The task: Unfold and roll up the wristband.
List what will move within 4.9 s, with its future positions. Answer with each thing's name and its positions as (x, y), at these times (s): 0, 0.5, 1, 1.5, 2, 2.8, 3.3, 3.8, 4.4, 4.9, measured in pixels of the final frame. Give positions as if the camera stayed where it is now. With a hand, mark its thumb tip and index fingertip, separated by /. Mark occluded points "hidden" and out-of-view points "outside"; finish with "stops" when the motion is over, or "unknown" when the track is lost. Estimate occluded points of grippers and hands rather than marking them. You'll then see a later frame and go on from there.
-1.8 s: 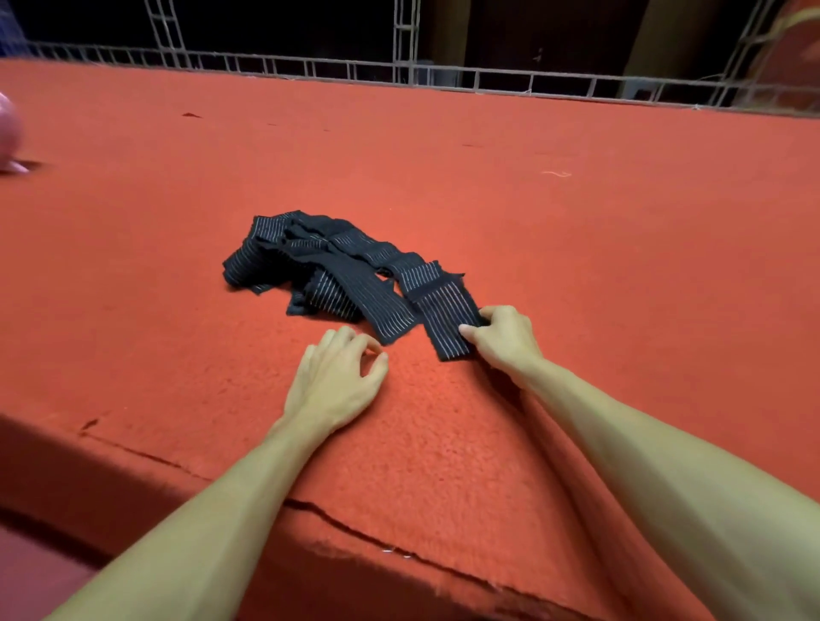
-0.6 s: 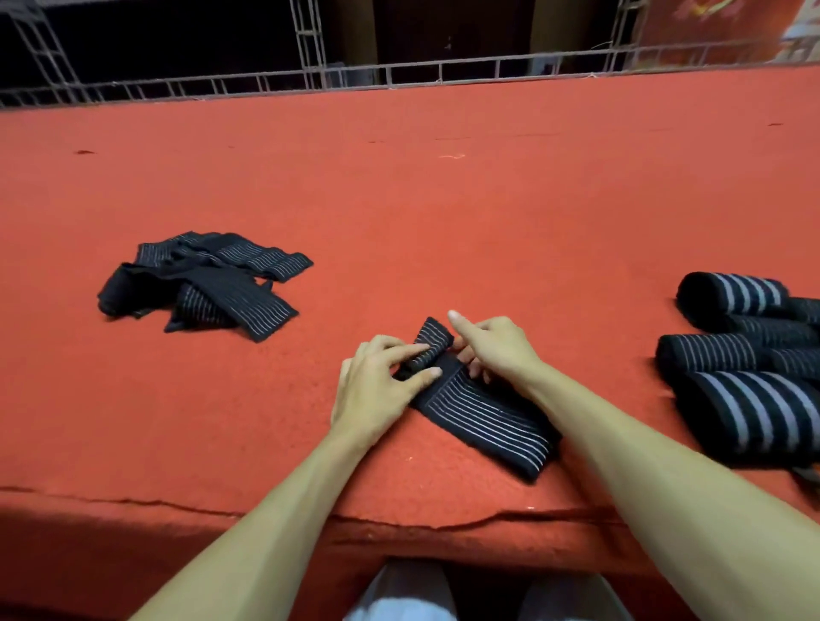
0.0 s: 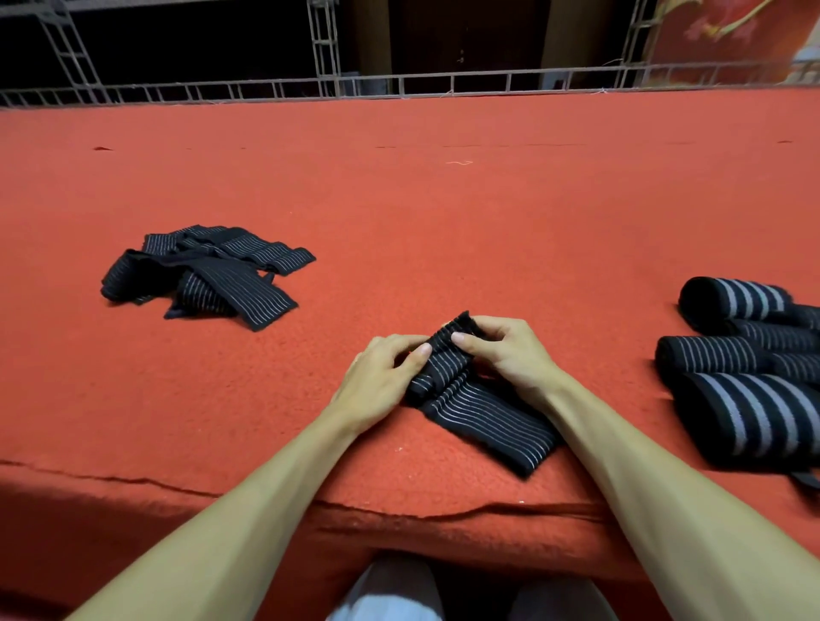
black pinstriped wristband: (477, 403) (457, 402) (466, 407) (504, 392) (673, 417) (539, 452) (526, 459) (533, 471) stops
black pinstriped wristband: (224, 282) (224, 282) (224, 282) (224, 282) (224, 282) (224, 282) (224, 282) (224, 282) (225, 282) (288, 285)
left hand: (433, 345)/(436, 347) (413, 351)/(415, 350) (398, 331)/(411, 339) (470, 357)/(436, 354) (574, 363)/(531, 370) (497, 394)/(476, 397) (444, 357)/(453, 357) (304, 345)/(312, 331) (251, 341)/(261, 337) (242, 345)/(246, 306)
right hand: (452, 338)/(444, 337) (441, 310)/(444, 346) (464, 337)/(463, 350) (542, 287)/(530, 305) (669, 163)/(661, 162) (553, 297)/(559, 294) (528, 332)/(541, 314) (392, 318)/(394, 301) (268, 307)/(291, 303) (377, 308)/(381, 293)

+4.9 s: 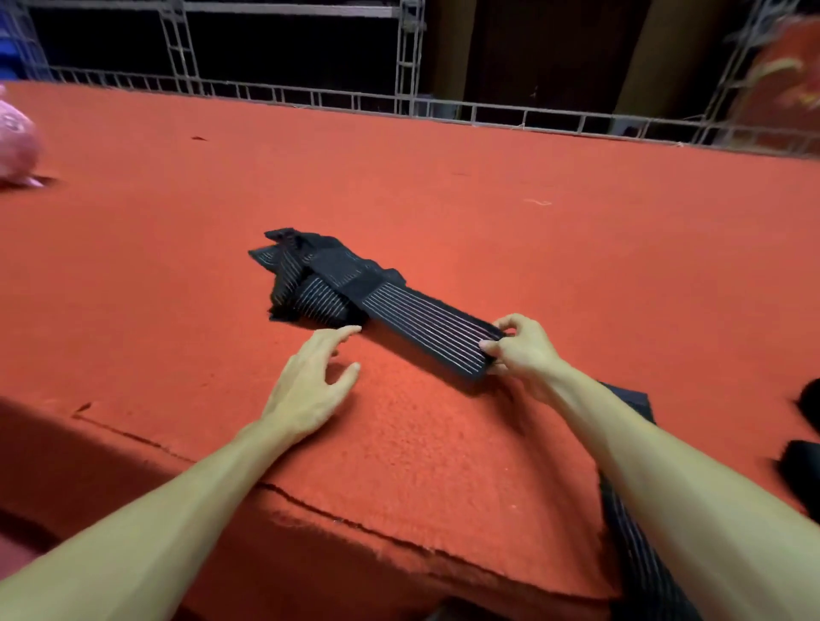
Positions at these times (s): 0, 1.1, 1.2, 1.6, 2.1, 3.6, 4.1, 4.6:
black pinstriped wristband: (404, 314) (565, 414) (546, 404) (557, 411) (583, 421) (601, 442) outside (724, 605)
black pinstriped wristband: hidden (451, 305) (451, 305) (429, 309) (430, 318) (424, 322) (427, 336) (427, 336)
left hand: (359, 366)/(363, 328) (484, 382)/(482, 375) (457, 368)/(454, 359) (424, 362)/(415, 343) (412, 370)/(422, 334) (447, 386)/(463, 354) outside (672, 418)/(720, 431)
right hand: (480, 349)/(487, 335) (608, 396)/(593, 388) (555, 381)/(541, 370) (468, 334)/(472, 331) (478, 353)/(486, 368) (568, 330)/(572, 338) outside (782, 214)/(768, 221)

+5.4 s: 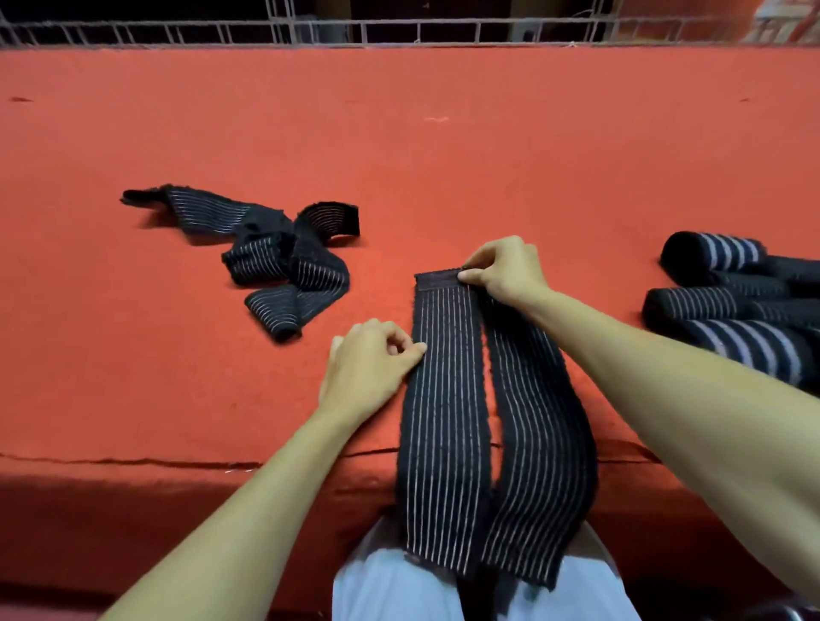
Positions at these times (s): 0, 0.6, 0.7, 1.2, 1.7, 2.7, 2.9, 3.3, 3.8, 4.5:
black pinstriped wristband: (541, 435) (541, 435) (541, 435) (537, 423) (597, 427) (464, 465) (453, 434) (449, 390) (449, 389) (509, 452)
black pinstriped wristband: (445, 416) (440, 426) (438, 430) (446, 448) (446, 448) (446, 443) (443, 429) (446, 402) (444, 405) (460, 398)
left hand: (423, 339)/(409, 357) (420, 346)/(419, 330) (433, 348)/(449, 337) (519, 348)/(505, 346) (560, 355)/(501, 290) (430, 305)/(425, 290) (421, 291)/(425, 287) (419, 280)/(422, 280) (416, 274)/(420, 273) (477, 246)/(482, 246)
right hand: (458, 274)/(464, 270) (539, 290)/(530, 281) (550, 298)/(535, 286) (518, 286)/(519, 283) (572, 250)/(566, 241) (490, 315)/(485, 300) (473, 309)/(470, 298) (454, 286)/(461, 282) (454, 286)/(456, 281) (516, 248)/(518, 247)

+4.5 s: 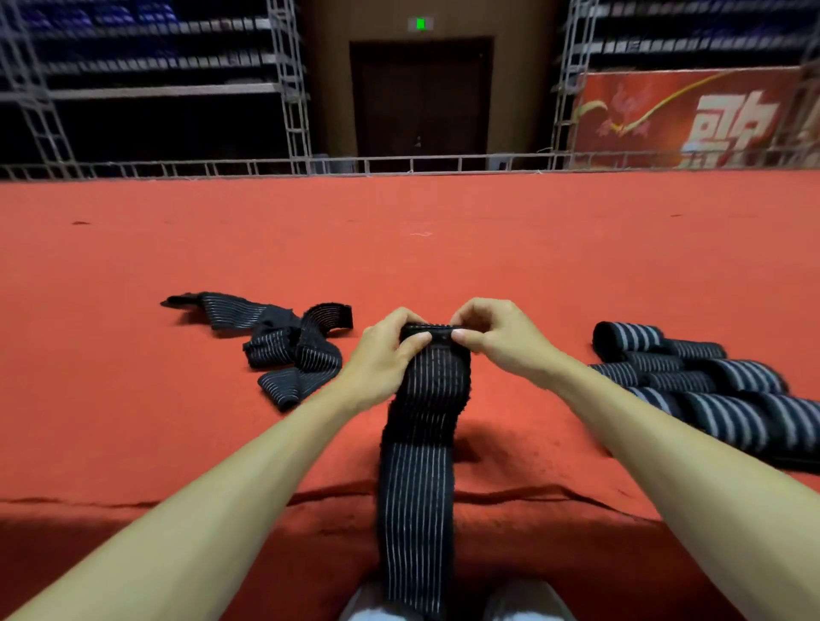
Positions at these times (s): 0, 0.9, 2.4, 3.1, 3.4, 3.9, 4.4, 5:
black pinstriped wristband: (420, 448) (455, 444) (449, 466) (450, 460) stops
black pinstriped wristband: (420, 448) (447, 451) (446, 476) (446, 472) (447, 473) (448, 467) stops
left hand: (426, 333)/(430, 333) (440, 350)/(442, 349) (432, 383)/(436, 373) (435, 363)/(443, 379) (434, 373)/(438, 362) (438, 387)/(442, 361) (437, 365)/(440, 371) (434, 386)/(432, 374)
right hand: (455, 334)/(453, 333) (461, 333)/(462, 356) (444, 362)/(446, 392) (446, 396)/(455, 386) (459, 361)/(448, 361) (453, 371)/(448, 373) (450, 394)/(455, 372) (448, 361)/(443, 390)

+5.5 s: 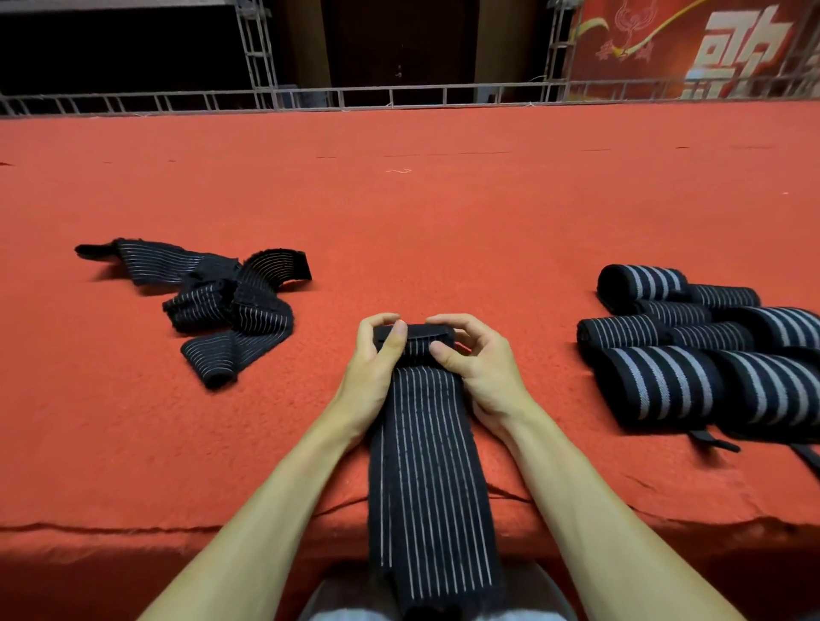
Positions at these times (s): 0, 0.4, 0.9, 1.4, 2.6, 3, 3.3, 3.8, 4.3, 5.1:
black pinstriped wristband: (428, 442) (428, 433) (417, 420) (416, 412) (422, 391) (417, 372) (420, 364) (417, 343) (451, 321) (617, 307)
black pinstriped wristband: (428, 442) (428, 433) (417, 420) (416, 412) (422, 391) (417, 372) (420, 364) (417, 343) (451, 321) (617, 307)
left hand: (405, 325)/(405, 317) (411, 330)/(403, 333) (415, 337)/(419, 324) (408, 348)/(402, 318) (420, 354)/(411, 333) (415, 373)/(408, 350) (423, 343)/(420, 319) (408, 351)/(400, 322) (435, 331)/(428, 308) (576, 297)/(580, 315)
right hand: (426, 349)/(428, 326) (423, 344)/(424, 317) (439, 326)/(435, 315) (425, 339)/(424, 313) (440, 345)/(430, 323) (429, 312)/(422, 331) (427, 339)/(437, 322) (426, 345)/(431, 316) (454, 303)/(460, 300) (658, 275)/(646, 271)

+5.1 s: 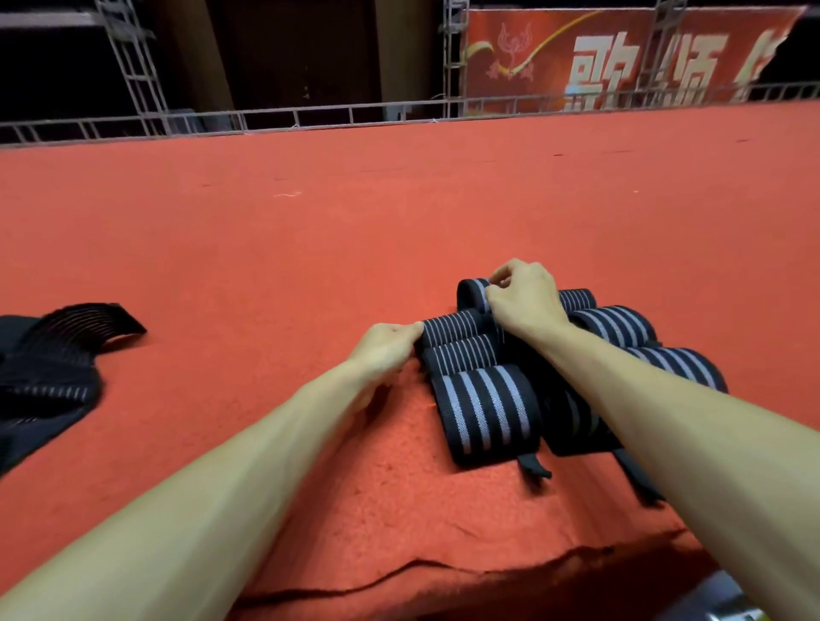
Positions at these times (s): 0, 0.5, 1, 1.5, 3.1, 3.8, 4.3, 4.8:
black pinstriped wristband: (452, 328) (426, 332) hidden hidden hidden hidden hidden hidden
black pinstriped wristband: (452, 328) (426, 332) hidden hidden hidden hidden hidden hidden
black pinstriped wristband: (58, 378) (58, 378) (67, 390) (99, 405) (249, 450) (219, 434) (255, 361) (346, 481)
black pinstriped wristband: outside outside outside outside (68, 377) stops
left hand: (422, 319)/(431, 336) (132, 388)/(154, 373) outside outside (77, 418)/(120, 378) unknown
right hand: (497, 287)/(489, 283) (269, 331)/(270, 326) (73, 399)/(111, 406) (108, 369)/(105, 368) (145, 361)/(173, 388) (69, 259)/(80, 214) outside (325, 291)/(330, 284)

